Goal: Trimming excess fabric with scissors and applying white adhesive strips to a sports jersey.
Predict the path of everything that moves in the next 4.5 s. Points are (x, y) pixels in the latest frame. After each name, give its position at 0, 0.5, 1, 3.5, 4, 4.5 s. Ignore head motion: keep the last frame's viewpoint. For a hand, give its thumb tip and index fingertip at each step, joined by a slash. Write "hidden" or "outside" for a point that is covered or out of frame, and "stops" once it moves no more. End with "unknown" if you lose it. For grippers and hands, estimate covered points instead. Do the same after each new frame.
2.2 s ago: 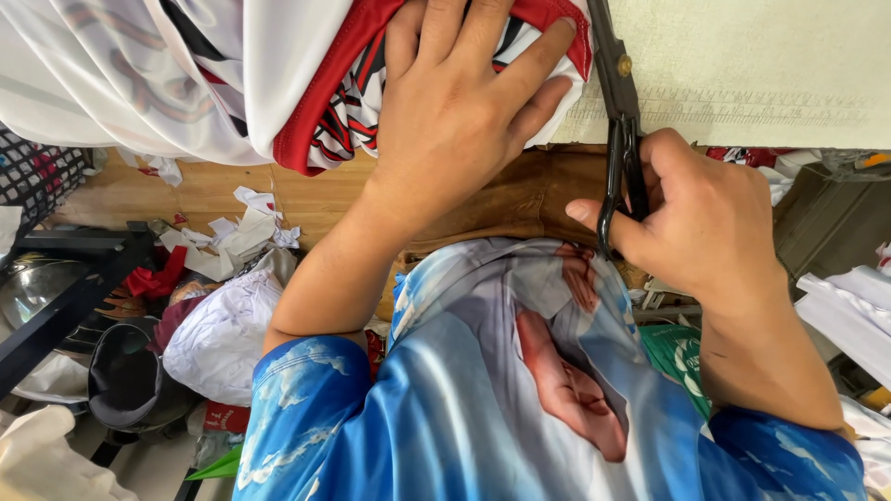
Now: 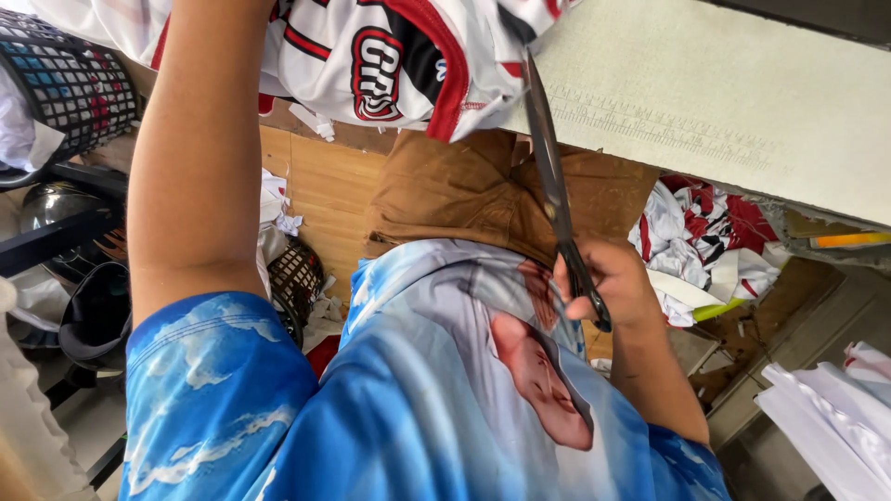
white, red and black sports jersey: hidden hidden (426, 91) (316, 49) (420, 96) (410, 69)
large black scissors: (554, 202) (684, 161) (667, 198) outside stops
right hand: (571, 323)/(560, 280) (675, 254)/(650, 237) (652, 267)/(611, 244) outside (550, 194)/(526, 194) (534, 117)/(555, 107)

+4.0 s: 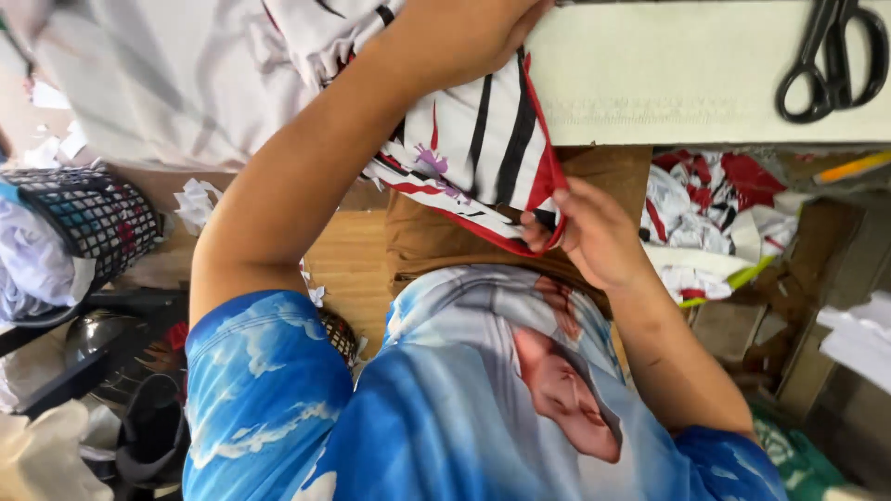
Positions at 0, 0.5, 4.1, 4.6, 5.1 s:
white, red and black sports jersey: (418, 139) (406, 118) hidden (464, 96) (404, 121)
blue thread snips: hidden hidden (553, 33) outside outside
right hand: (554, 191)/(532, 197) (521, 129)/(536, 116) (546, 45)/(550, 47) outside (502, 121)/(502, 121)

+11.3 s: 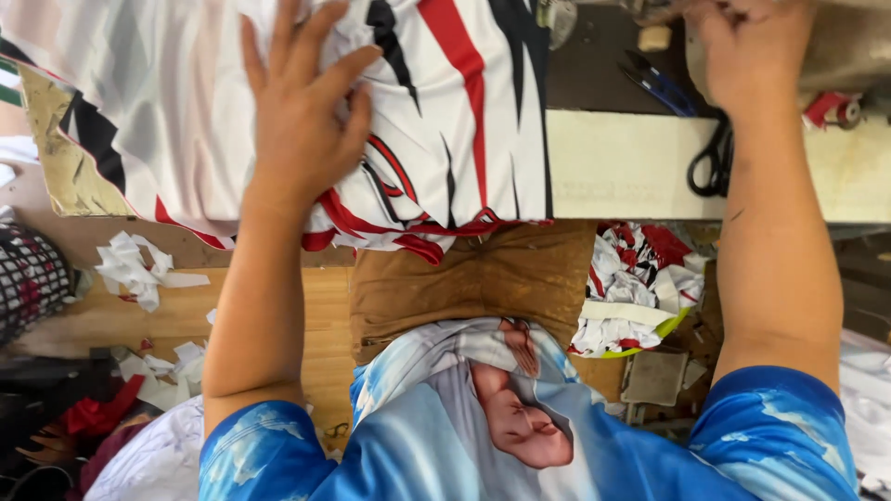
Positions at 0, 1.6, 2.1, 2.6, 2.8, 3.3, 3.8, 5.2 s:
white, red and black sports jersey: (369, 118) (430, 244) stops
long white adhesive strip: hidden (428, 258) (532, 297) (535, 272) (551, 262) (573, 267) (550, 301) (502, 295)
left hand: (359, 89)/(373, 57) (182, 177)/(188, 174) (526, 292)/(553, 251) (538, 268)/(536, 261) (539, 274)/(538, 267) (555, 325)/(561, 317) (593, 338)/(581, 281) (485, 284)/(497, 271)
right hand: (687, 8)/(689, 17) (592, 288)/(585, 290) (580, 276)/(548, 254) (544, 286)/(550, 273) (574, 268)/(566, 259) (665, 248)/(665, 236) (564, 307)/(576, 298) (519, 322)/(532, 320)

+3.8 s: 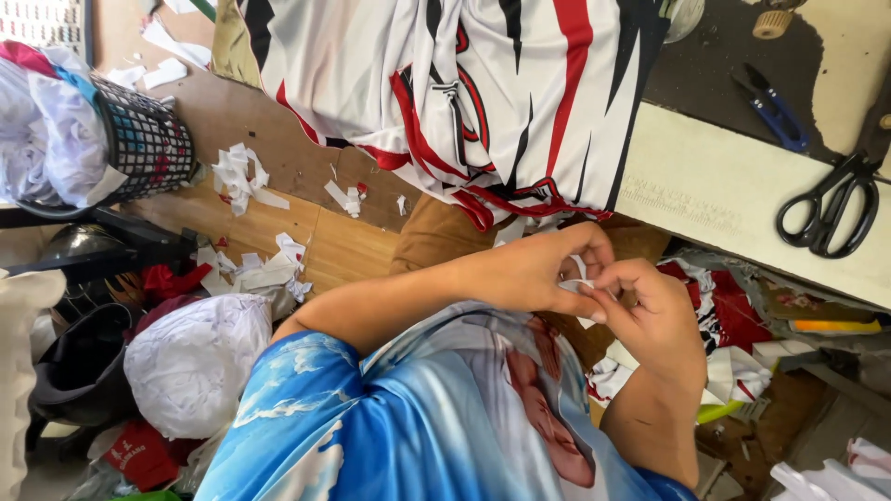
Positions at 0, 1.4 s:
long white adhesive strip: (574, 274) (527, 244)
left hand: (603, 316)/(611, 263) (512, 213)/(528, 205)
right hand: (587, 289)/(602, 283) (537, 287)/(549, 289)

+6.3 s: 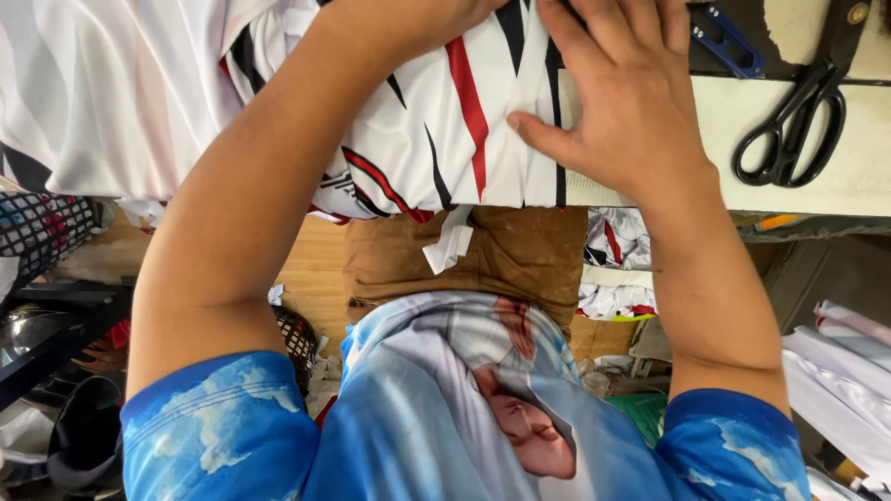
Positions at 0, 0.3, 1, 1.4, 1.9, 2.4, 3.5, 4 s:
white, red and black sports jersey: (376, 111) (289, 91) (258, 98) (281, 132) (283, 151) (291, 135) (317, 70) (347, 124)
long white adhesive strip: (451, 239) (532, 84) (558, 297) (554, 346) (529, 329) (525, 153) (516, 107) (493, 83)
right hand: (509, 118)/(544, 14) (505, 122)/(544, 124) (556, 449)/(567, 424) outside (547, 500)/(553, 453) (548, 150)/(543, 104) (515, 150)/(526, 124) (517, 79)/(533, 35)

